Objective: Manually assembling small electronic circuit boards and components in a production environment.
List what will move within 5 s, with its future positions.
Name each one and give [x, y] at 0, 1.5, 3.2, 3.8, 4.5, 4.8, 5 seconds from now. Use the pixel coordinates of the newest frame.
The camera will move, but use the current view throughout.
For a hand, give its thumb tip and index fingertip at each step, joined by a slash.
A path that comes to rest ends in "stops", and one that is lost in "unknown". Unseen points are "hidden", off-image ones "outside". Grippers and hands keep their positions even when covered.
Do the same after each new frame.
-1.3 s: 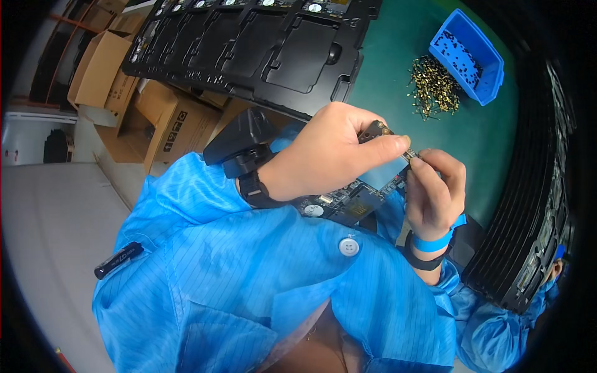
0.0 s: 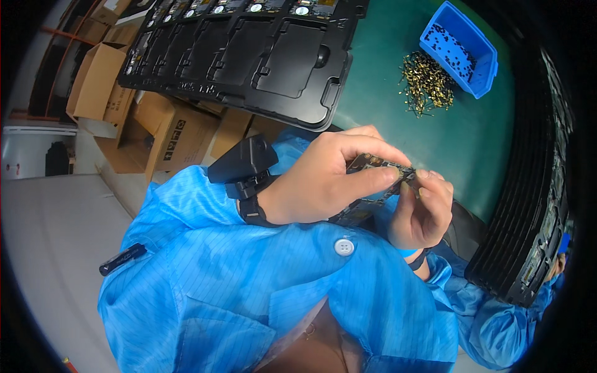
black circuit board: [368, 191] [392, 200] [360, 178] outside outside stops
left hand: [390, 184]/[403, 168] [397, 211]/[417, 191] [388, 159]/[376, 82] outside outside [212, 25]/outside [150, 55]/[139, 48]
right hand: [392, 185]/[420, 191] [401, 211]/[420, 222] [406, 157]/[399, 159] [421, 152]/[447, 123] [410, 133]/[423, 117] [419, 128]/[427, 115] [418, 125]/[427, 112]

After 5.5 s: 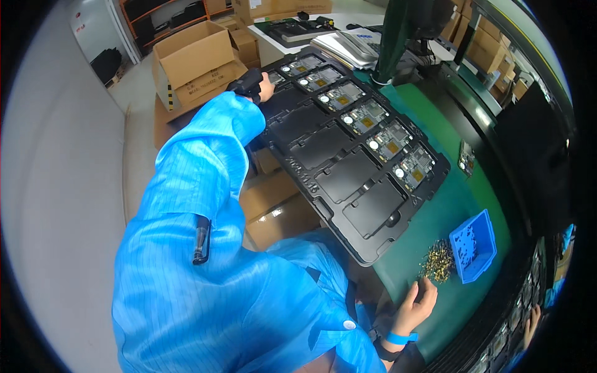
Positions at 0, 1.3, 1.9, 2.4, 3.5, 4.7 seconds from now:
black circuit board: [274, 78] [407, 287] [383, 292] [373, 299] [372, 301] [367, 303]
left hand: [272, 87]/[263, 78] [377, 291]/[401, 281] [376, 301]/[393, 283] [388, 290]/[394, 285] [386, 292]/[395, 286] [394, 290]/[399, 292]
right hand: [415, 286]/[424, 280] [399, 307]/[416, 287] [391, 300]/[416, 275] [408, 297]/[419, 285] [437, 271]/[438, 272] [414, 297]/[418, 290]

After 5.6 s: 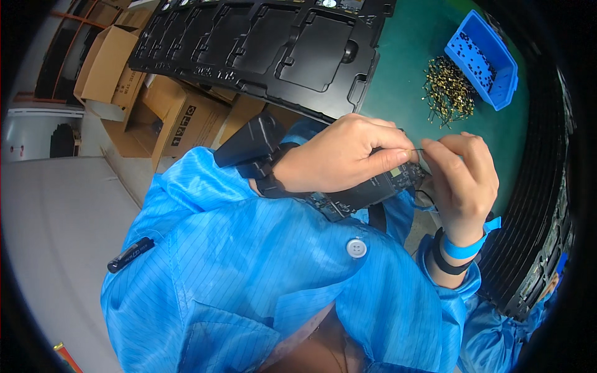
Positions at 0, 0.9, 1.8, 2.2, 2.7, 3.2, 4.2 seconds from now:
black circuit board: [366, 186] [370, 188] [367, 194] [365, 162] [356, 194] [359, 176] [361, 183]
short black wire with gold connectors: [417, 149] [416, 157] [418, 168] [416, 170] [404, 172] [417, 162] [418, 167]
left hand: [404, 157]/[409, 158] [399, 165]/[409, 144] [400, 151]/[416, 188] [387, 165]/[392, 146] [385, 191]/[385, 182] [389, 156]/[398, 143] [394, 185]/[400, 166]
right hand: [429, 165]/[434, 142] [417, 163]/[420, 159] [418, 168]/[423, 166] [420, 170]/[420, 166] [411, 174]/[412, 168] [420, 172]/[423, 168] [416, 180]/[425, 175]

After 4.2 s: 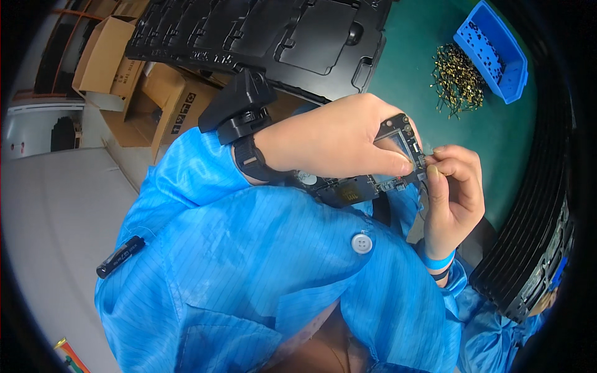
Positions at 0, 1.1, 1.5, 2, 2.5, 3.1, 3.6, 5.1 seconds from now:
black circuit board: [366, 173] [367, 176] [367, 177] [369, 179] [381, 169] [389, 163] [390, 163] [393, 201]
short black wire with gold connectors: [426, 158] [425, 159] [426, 160] [430, 163] [431, 167] [430, 171] [428, 171] [426, 211]
left hand: [401, 176]/[407, 156] [401, 175]/[407, 159] [401, 176]/[407, 160] [401, 178]/[406, 162] [402, 170]/[399, 160] [403, 172]/[404, 162] [403, 174]/[403, 161] [405, 208]/[412, 194]
right hand: [424, 171]/[434, 166] [423, 169]/[432, 166] [423, 169]/[433, 166] [426, 169]/[437, 168] [426, 171]/[436, 171] [424, 177]/[436, 172] [428, 175]/[438, 175] [420, 214]/[432, 208]

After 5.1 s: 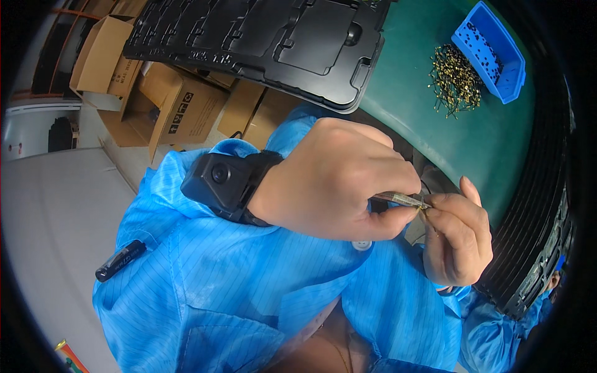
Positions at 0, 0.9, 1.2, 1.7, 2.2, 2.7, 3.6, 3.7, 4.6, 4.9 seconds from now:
black circuit board: [392, 200] [388, 188] [389, 188] [388, 196] [400, 168] [379, 208] [368, 189] [367, 187] [359, 196] [354, 194]
short black wire with gold connectors: [424, 209] [427, 213] [425, 211] [427, 217] [440, 196] [454, 205] [427, 174] [427, 171] [422, 188] [410, 186]
left hand: [403, 207]/[411, 193] [397, 201]/[406, 187] [395, 200]/[402, 187] [394, 205]/[401, 193] [400, 189]/[407, 173] [433, 182]/[431, 186] [400, 180]/[386, 168] [401, 178]/[383, 166] [396, 187]/[385, 183] [392, 184]/[381, 180]
right hand: [419, 212]/[430, 207] [419, 210]/[429, 202] [418, 206]/[427, 202] [416, 210]/[425, 205] [425, 195]/[447, 172] [431, 203]/[436, 191] [434, 178]/[420, 171] [435, 178]/[421, 169] [428, 190]/[421, 183] [409, 191]/[412, 187]

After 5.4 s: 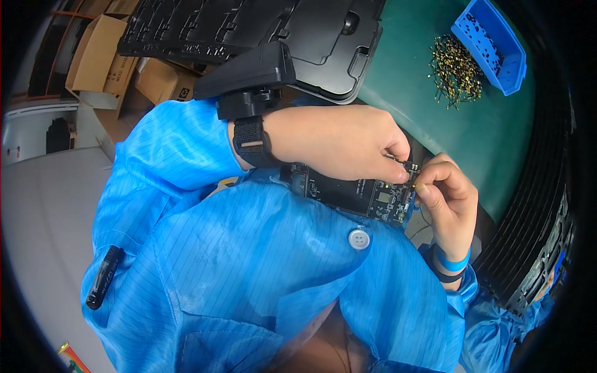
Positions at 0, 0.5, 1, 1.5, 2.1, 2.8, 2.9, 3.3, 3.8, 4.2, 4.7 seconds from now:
black circuit board: [356, 189] [357, 190] [356, 191] [357, 193] [400, 193] [403, 199] [403, 199] [402, 202] stops
left hand: [397, 180]/[379, 173] [396, 179]/[385, 173] [391, 179]/[389, 172] [393, 183]/[392, 172] [391, 196]/[384, 181] unknown
right hand: [414, 188]/[418, 186] [417, 189]/[426, 183] [415, 190]/[423, 183] [416, 190]/[423, 184] [411, 196]/[416, 184] [408, 203]/[417, 191] stops

